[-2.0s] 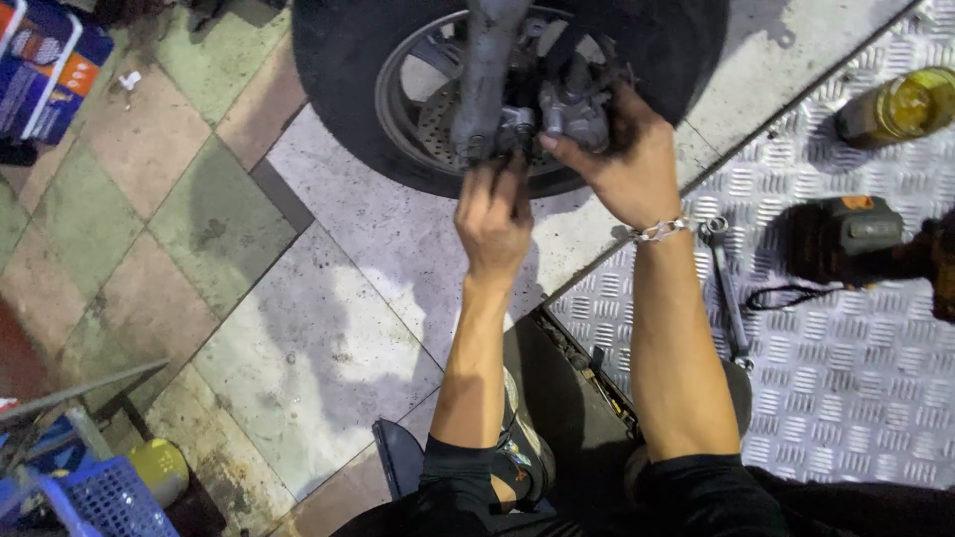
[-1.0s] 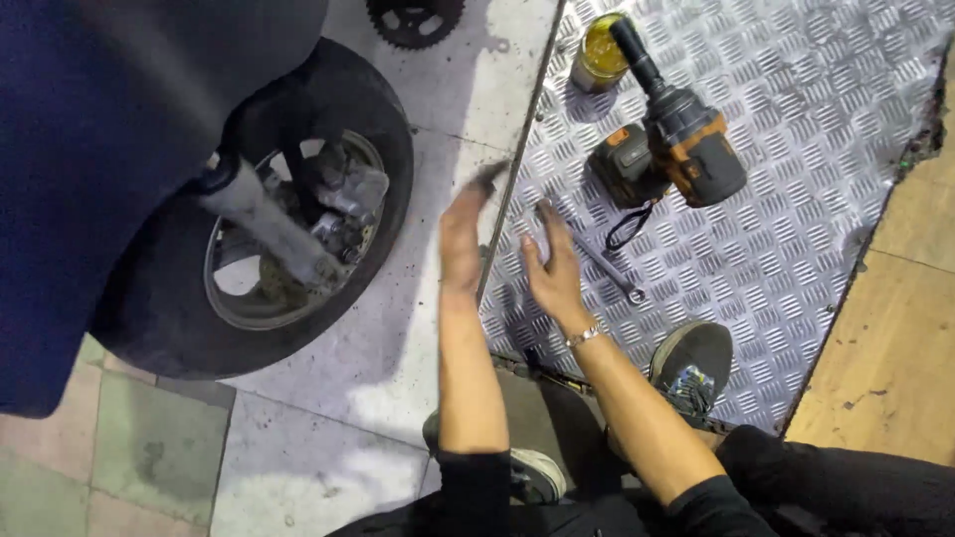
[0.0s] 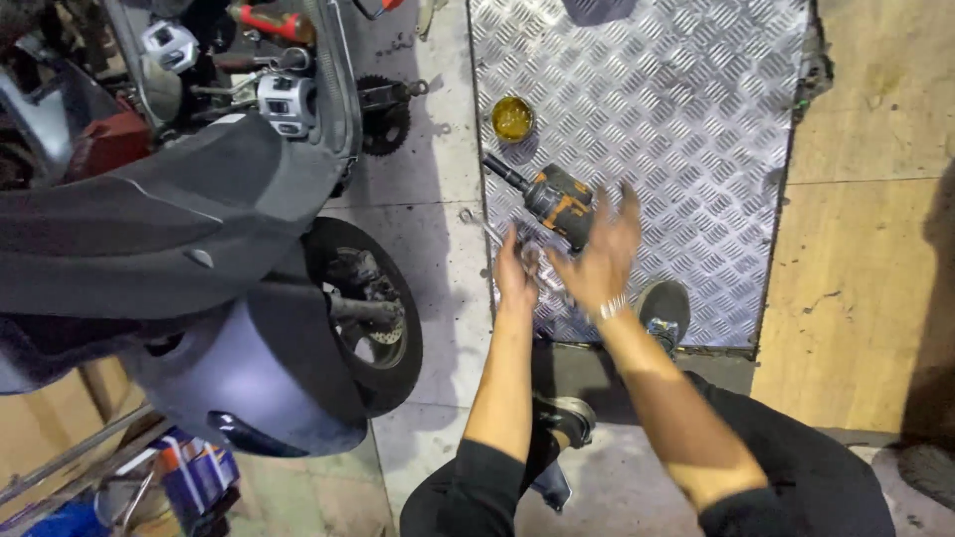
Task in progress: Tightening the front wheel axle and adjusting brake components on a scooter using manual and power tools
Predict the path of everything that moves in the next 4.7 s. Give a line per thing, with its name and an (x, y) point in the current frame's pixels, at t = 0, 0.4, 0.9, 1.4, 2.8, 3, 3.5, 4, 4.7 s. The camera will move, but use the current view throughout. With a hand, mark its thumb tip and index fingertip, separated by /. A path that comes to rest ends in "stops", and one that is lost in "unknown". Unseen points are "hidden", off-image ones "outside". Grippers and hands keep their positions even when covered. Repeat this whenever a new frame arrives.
orange and black cordless impact wrench: (558, 204) (622, 268) outside hidden hidden hidden hidden hidden hidden
silver ring spanner: (504, 246) (601, 287) hidden hidden hidden hidden hidden hidden hidden
left hand: (515, 228)/(522, 232) (609, 206)/(606, 226) unknown
right hand: (544, 249)/(598, 197) (639, 310)/(660, 251) unknown

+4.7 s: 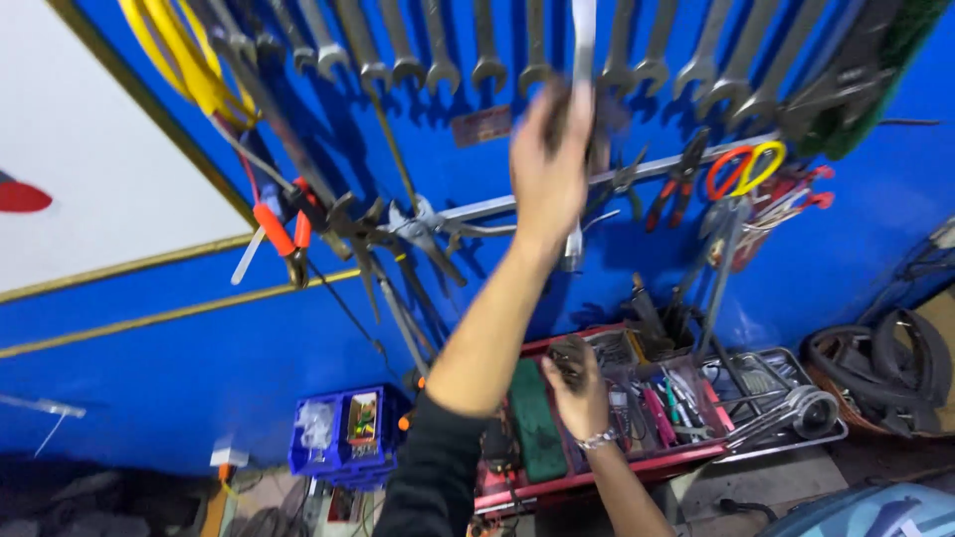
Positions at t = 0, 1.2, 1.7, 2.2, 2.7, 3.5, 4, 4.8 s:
T-handle socket wrench: (755, 419) (755, 419) (755, 419) (755, 413) (779, 401) outside outside hidden
left hand: (582, 103)/(598, 106) (734, 425)/(726, 413) (725, 413)/(719, 396) (722, 433)/(722, 412) (745, 427)/(739, 417) outside outside unknown
right hand: (546, 362)/(563, 341) (757, 493)/(762, 496) (771, 509)/(768, 517) (772, 510)/(771, 512) (771, 513)/(771, 513) outside outside unknown

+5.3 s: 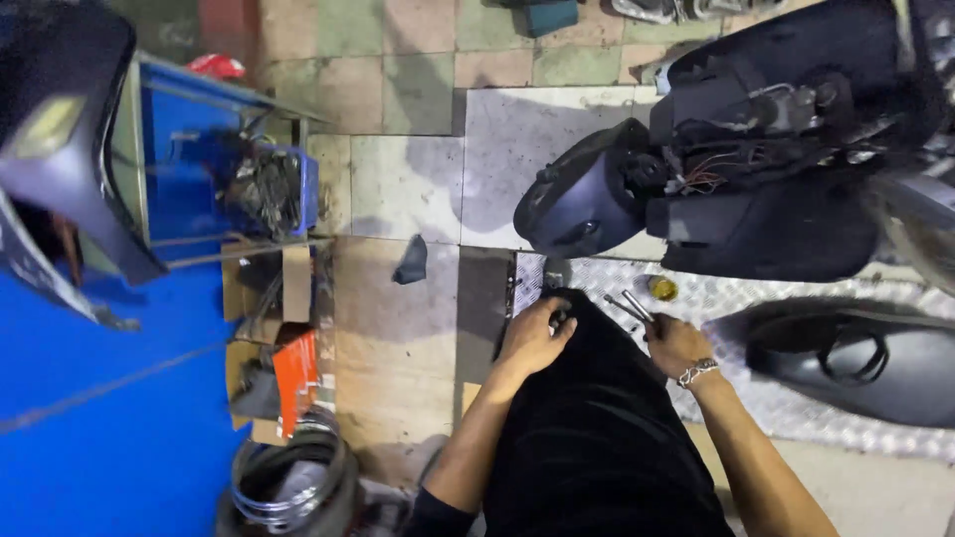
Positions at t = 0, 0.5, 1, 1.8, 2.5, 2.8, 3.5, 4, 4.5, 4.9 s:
T-handle socket wrench: (633, 310) (482, 134) (522, 97) (578, 122) (579, 126) (579, 126) (579, 126) (561, 142) (507, 180) (464, 227)
scissor jack with sprocket and wooden block: (688, 199) (688, 199) (688, 199) (688, 199) (662, 168) (651, 129) (580, 57) (501, 89) stops
left hand: (572, 322)/(567, 306) (493, 155)/(485, 184) (515, 123)/(503, 127) (578, 131)/(576, 130) (652, 154)/(660, 155) (624, 118)/(633, 113) (544, 69)/(557, 48) (488, 83)/(490, 66) (486, 209)/(492, 215) (509, 257)/(512, 260)
right hand: (647, 327)/(652, 329) (495, 170)/(500, 188) (489, 159)/(495, 174) (535, 181)/(542, 197) (532, 171)/(526, 179) (533, 173)/(523, 181) (486, 175)/(488, 184) (522, 136)/(532, 135) (483, 203)/(486, 205) (453, 259)/(454, 254)

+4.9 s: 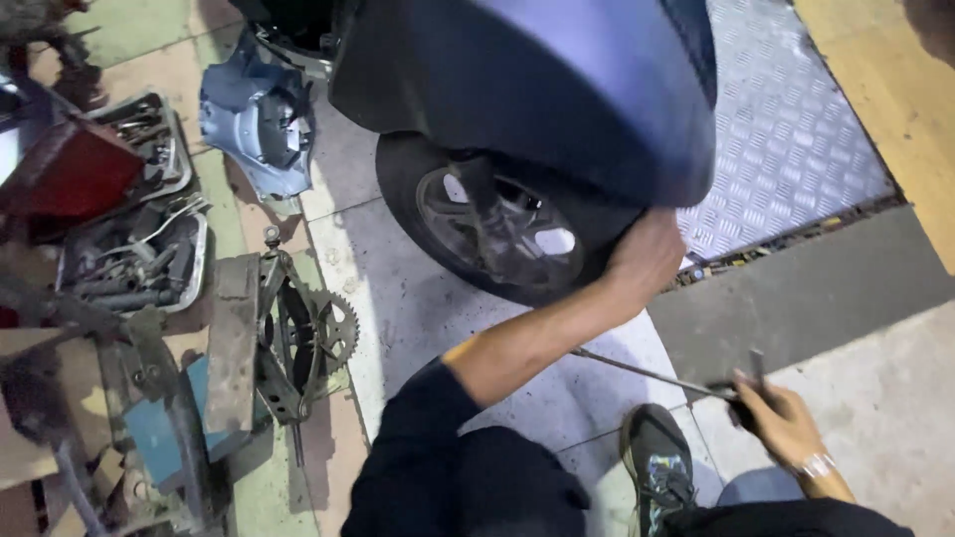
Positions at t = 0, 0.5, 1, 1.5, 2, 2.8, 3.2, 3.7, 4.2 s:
T-handle socket wrench: (657, 376) (692, 335) (623, 306) (613, 302) (626, 294) stops
scooter front wheel with fender: (504, 221) (477, 256) (445, 257) (437, 265) stops
left hand: (671, 248)/(670, 244) (484, 366)/(512, 371) (424, 345)/(410, 361) (586, 282)/(598, 279) (579, 268)/(594, 277) (571, 261)/(582, 272) (559, 261)/(569, 271) (549, 257)/(558, 271) (545, 251)/(555, 269)
right hand: (735, 376)/(715, 382) (769, 373)/(763, 395) (708, 340)/(685, 326) (697, 340)/(672, 325) (773, 317)/(782, 397) (805, 337)/(821, 323) (766, 301)/(786, 373) (802, 322)/(810, 374) (706, 324)/(716, 303)

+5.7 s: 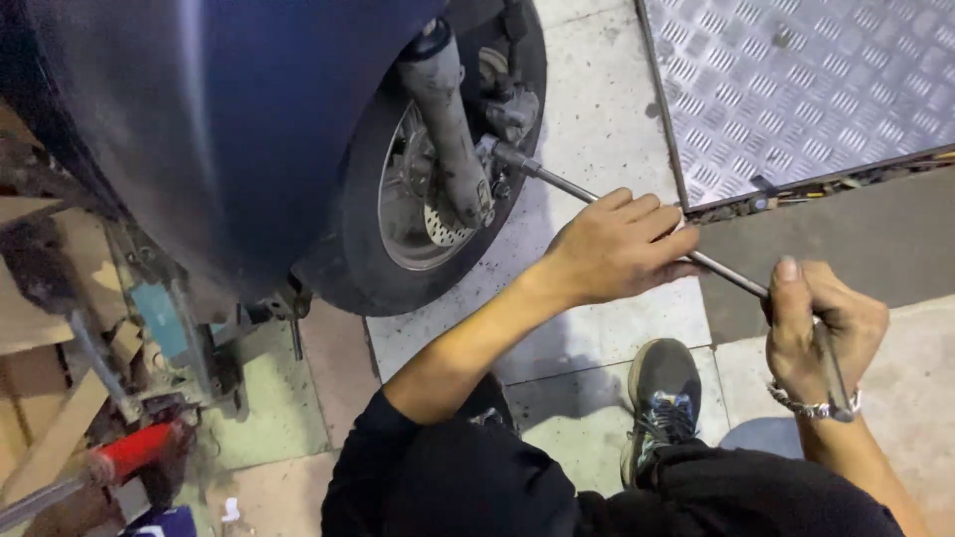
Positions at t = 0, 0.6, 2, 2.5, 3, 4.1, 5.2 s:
T-handle socket wrench: (657, 239) (646, 252) (660, 243) (660, 244) (663, 239) (651, 260) (657, 269)
left hand: (710, 281)/(691, 244) (698, 291)/(671, 260) (680, 255)/(622, 242) (668, 242)/(602, 236) (668, 244)/(601, 234) (774, 368)/(772, 342) (748, 368)/(824, 311)
right hand: (794, 261)/(783, 326) (745, 294)/(766, 314) (789, 311)/(807, 307) (806, 297)/(809, 335) (804, 302)/(786, 285) (752, 340)/(771, 286) (783, 341)/(780, 334)

